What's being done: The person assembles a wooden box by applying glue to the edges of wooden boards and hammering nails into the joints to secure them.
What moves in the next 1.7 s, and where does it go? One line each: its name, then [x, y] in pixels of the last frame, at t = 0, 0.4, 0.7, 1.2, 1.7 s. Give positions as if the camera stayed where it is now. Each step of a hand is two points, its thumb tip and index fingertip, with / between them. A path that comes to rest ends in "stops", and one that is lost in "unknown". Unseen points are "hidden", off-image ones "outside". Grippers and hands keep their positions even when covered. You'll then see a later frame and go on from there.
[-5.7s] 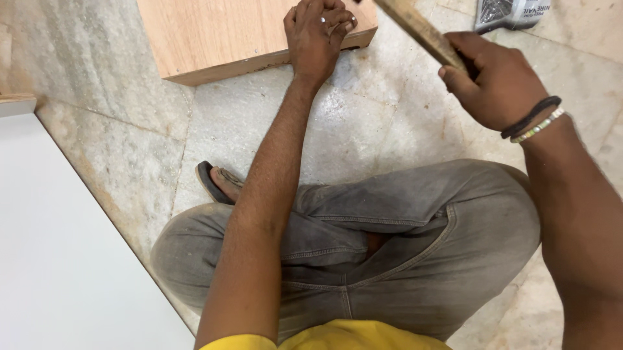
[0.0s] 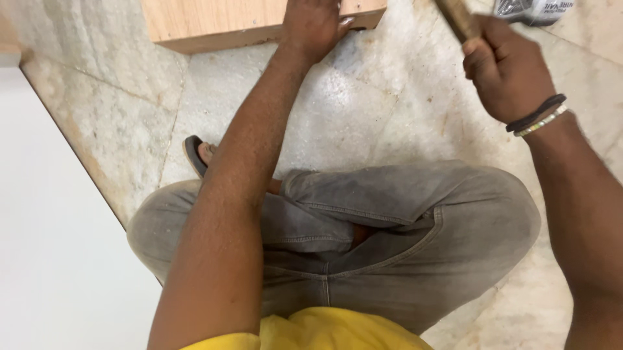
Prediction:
wooden-handled hammer: [459, 21] [489, 15] [502, 2] [489, 14] [422, 28]
right hand: [467, 42]/[465, 31] [476, 41]/[475, 18] [502, 37]/[494, 21] [463, 33]/[461, 8] [445, 62]/[453, 49]

